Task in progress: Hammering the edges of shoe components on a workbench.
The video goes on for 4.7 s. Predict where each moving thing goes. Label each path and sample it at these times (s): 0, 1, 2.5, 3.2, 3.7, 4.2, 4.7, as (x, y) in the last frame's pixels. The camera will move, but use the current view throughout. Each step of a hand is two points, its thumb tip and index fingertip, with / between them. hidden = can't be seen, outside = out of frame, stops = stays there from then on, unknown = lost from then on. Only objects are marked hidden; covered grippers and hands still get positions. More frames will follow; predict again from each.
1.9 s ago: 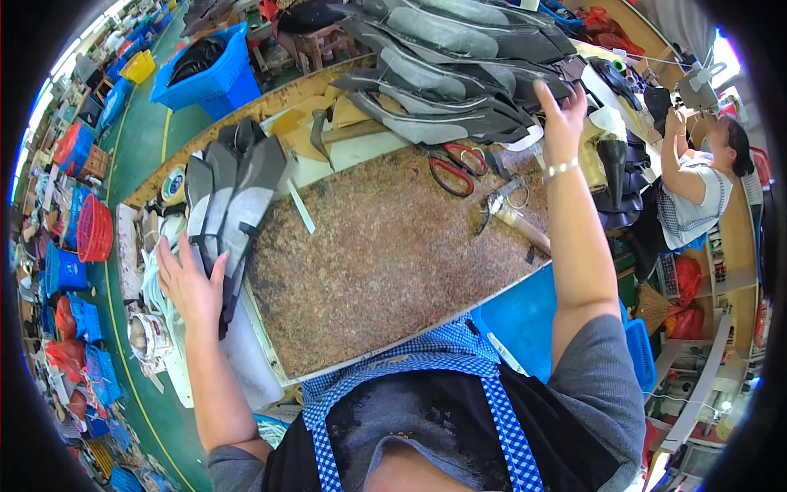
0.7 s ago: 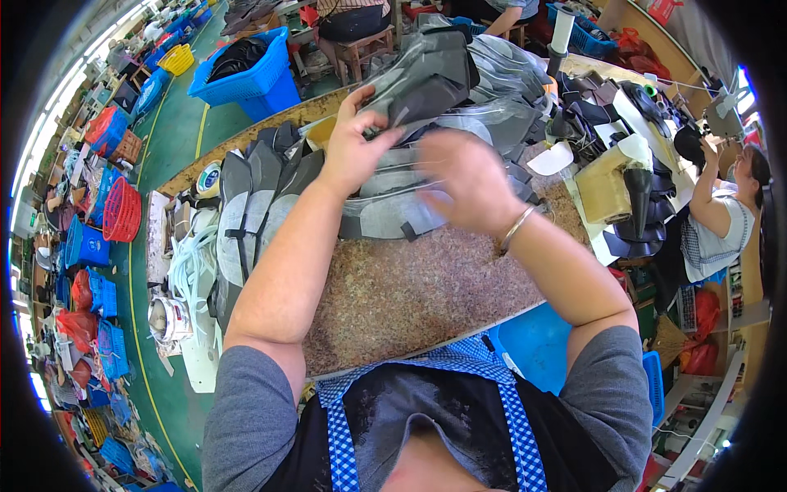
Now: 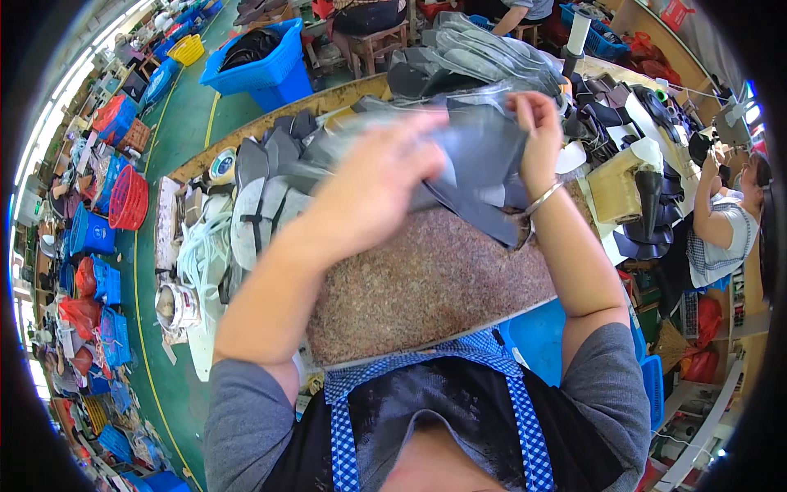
wooden-handled cobbler's hammer: (537, 232) (537, 232) (501, 293) (485, 306) (485, 307) (460, 305) (405, 327)
black and grey shoe upper: (443, 160) (419, 344) (426, 331) (420, 336) (425, 321) (420, 327) (402, 341)
left hand: (418, 180)/(429, 166) (426, 327)/(431, 314) (451, 311)/(459, 299) (425, 329)/(432, 314) (425, 317)/(430, 297) (405, 328)/(408, 310) (379, 340)/(388, 327)
right hand: (517, 99)/(519, 95) (474, 333)/(463, 316) (491, 312)/(511, 298) (487, 319)/(497, 308) (484, 318)/(490, 298) (465, 324)/(468, 309) (422, 331)/(432, 317)

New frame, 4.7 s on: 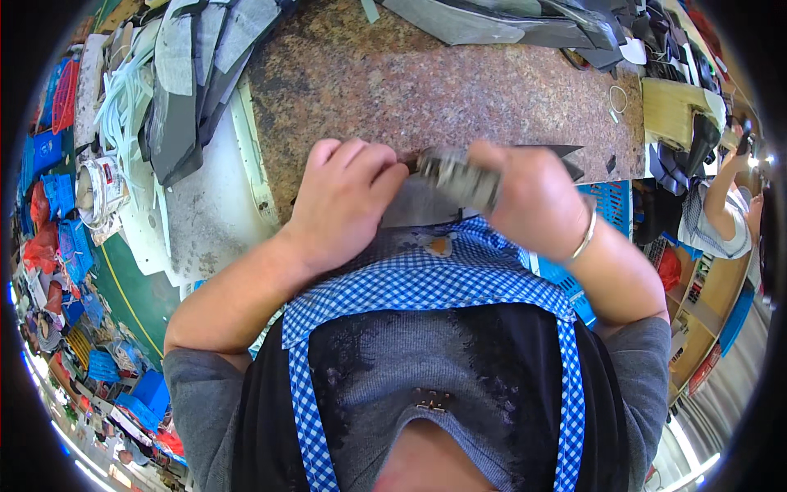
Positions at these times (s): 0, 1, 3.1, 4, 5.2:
wooden-handled cobbler's hammer: (461, 180) (380, 204) outside (572, 169) (594, 162)
black and grey shoe upper: (428, 197) (389, 197) outside stops
black and grey shoe upper: hidden hidden (497, 92) (444, 240) (445, 163)
left hand: (386, 191)/(401, 172) (328, 199)/(325, 181) (499, 157)/(515, 147) (424, 275)/(428, 226) (494, 140)/(520, 123)
right hand: (458, 186)/(481, 167) (402, 207)/(402, 183) outside (533, 242)/(527, 200) (565, 169)/(573, 158)

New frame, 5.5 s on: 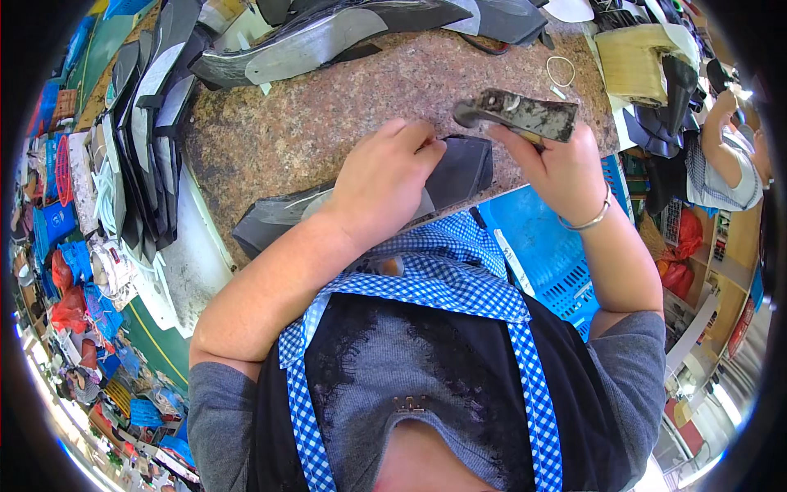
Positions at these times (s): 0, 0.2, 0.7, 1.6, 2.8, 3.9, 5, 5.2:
wooden-handled cobbler's hammer: (519, 118) (491, 111) (471, 156) (455, 180) (324, 220) (256, 229) outside outside
black and grey shoe upper: (371, 197) (373, 200) (373, 205) (367, 216) (337, 240) (327, 240) (120, 131) (120, 131)
black and grey shoe upper: (320, 44) (320, 44) (320, 44) (320, 44) (320, 44) (320, 44) (342, 25) (354, 56)
left hand: (418, 167)/(438, 149) (420, 165)/(439, 149) (404, 181)/(417, 161) (365, 210)/(376, 182) (280, 239)/(284, 227) (275, 256)/(268, 246) (302, 48)/(290, 14) (338, 84)/(334, 56)
right hand: (489, 141)/(515, 134) (477, 141)/(505, 128) (470, 169)/(494, 151) (454, 195)/(454, 176) (349, 233)/(356, 216) (291, 230)/(295, 213) outside outside

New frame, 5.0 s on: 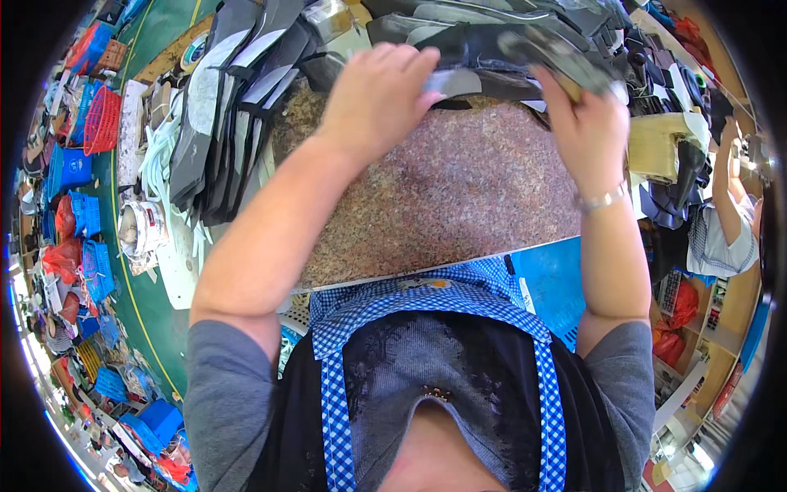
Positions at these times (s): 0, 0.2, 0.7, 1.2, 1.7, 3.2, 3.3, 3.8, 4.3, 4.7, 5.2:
wooden-handled cobbler's hammer: (562, 68) (530, 17) (524, 141) (520, 161) (520, 161) (511, 150) (519, 150) (551, 233) (548, 212) (519, 242) (518, 227)
black and grey shoe upper: (449, 76) (447, 104) (390, 204) (394, 216) (419, 203) (421, 257) (422, 261) (421, 246) (420, 247) (421, 251) (422, 255)
left hand: (423, 88)/(424, 56) (439, 127)/(443, 103) (391, 253)/(412, 229) (375, 256)/(383, 243) (396, 255)/(410, 240) (481, 250)/(489, 236) (486, 254)/(497, 244) (484, 222)/(497, 211) (485, 234)/(494, 222) (471, 236)/(482, 225) (438, 242)/(453, 229)
right hand: (534, 75)/(551, 68) (523, 21)/(541, 26) (522, 149)/(529, 123) (414, 230)/(436, 221) (443, 201)/(464, 194) (509, 161)/(520, 138) (521, 158)/(533, 142) (540, 242)/(548, 229) (538, 234)/(554, 225) (528, 245)/(544, 236) (517, 251)/(530, 243)

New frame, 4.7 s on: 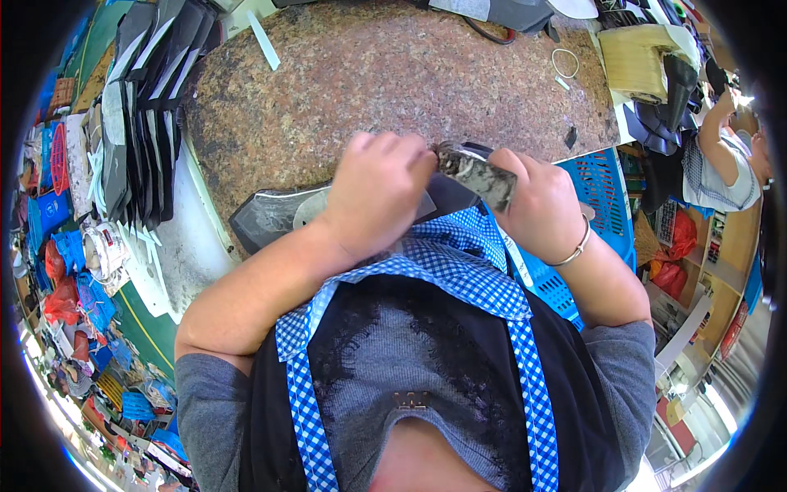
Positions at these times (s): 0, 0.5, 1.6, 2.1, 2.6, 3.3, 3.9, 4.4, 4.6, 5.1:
wooden-handled cobbler's hammer: (477, 176) (472, 158) (378, 208) (357, 221) (348, 208) (300, 203) (288, 230) (338, 116) (483, 17) (578, 24)
black and grey shoe upper: (366, 204) (367, 210) (350, 230) (340, 232) (335, 234) (331, 234) (339, 234) (331, 230) (330, 186) (123, 101)
left hand: (415, 178)/(426, 162) (377, 191)/(391, 174) (312, 232)/(319, 213) (283, 235)/(291, 223) (283, 241)/(284, 223) (271, 241)/(255, 230) (277, 253)/(269, 246) (319, 254)/(298, 229) (337, 216)/(350, 185) outside
right hand: (487, 177)/(504, 165) (474, 187)/(487, 175) (383, 220)/(392, 203) (354, 230)/(357, 210) (337, 235)/(347, 212) (299, 240)/(308, 215) (284, 245)/(293, 222) (295, 168)/(310, 152) (437, 33)/(439, 52) (542, 19)/(548, 10)

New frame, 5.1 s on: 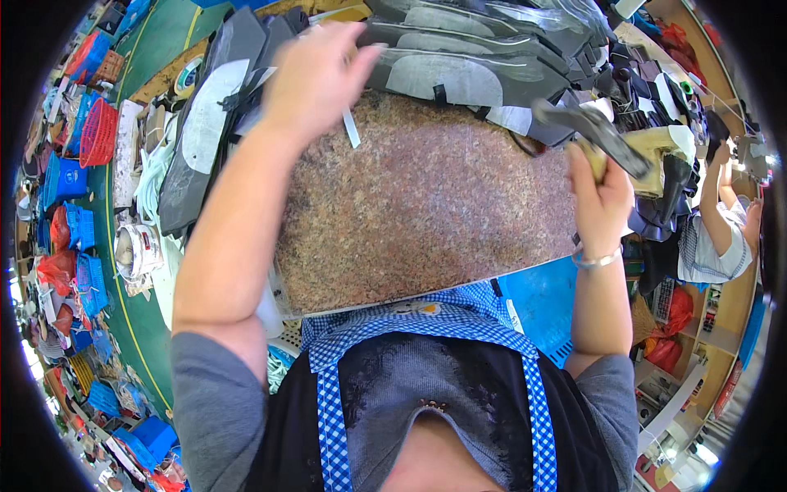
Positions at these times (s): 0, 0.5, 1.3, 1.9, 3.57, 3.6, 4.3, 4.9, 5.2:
wooden-handled cobbler's hammer: (594, 145) (439, 40) (516, 216) (534, 228) (461, 281) (469, 282) (413, 293) (386, 282) (439, 274)
black and grey shoe upper: (453, 80) (434, 147) (399, 275) (408, 274) (404, 288) (403, 288) (375, 301) (365, 307) (387, 292)
left hand: (360, 52)/(345, 29) (480, 181)/(463, 164) (436, 254)/(442, 234) (457, 260)/(470, 237) (407, 287)/(417, 273) (406, 287)/(416, 274) (351, 298)/(361, 283) (335, 296)/(342, 289) (352, 276)/(356, 263)
right hand: (568, 148)/(574, 138) (447, 54)/(466, 47) (496, 249)/(507, 238) (513, 252)/(534, 243) (470, 284)/(473, 270) (467, 286)/(471, 271) (421, 295)/(427, 283) (398, 290)/(391, 274) (436, 281)/(435, 263)

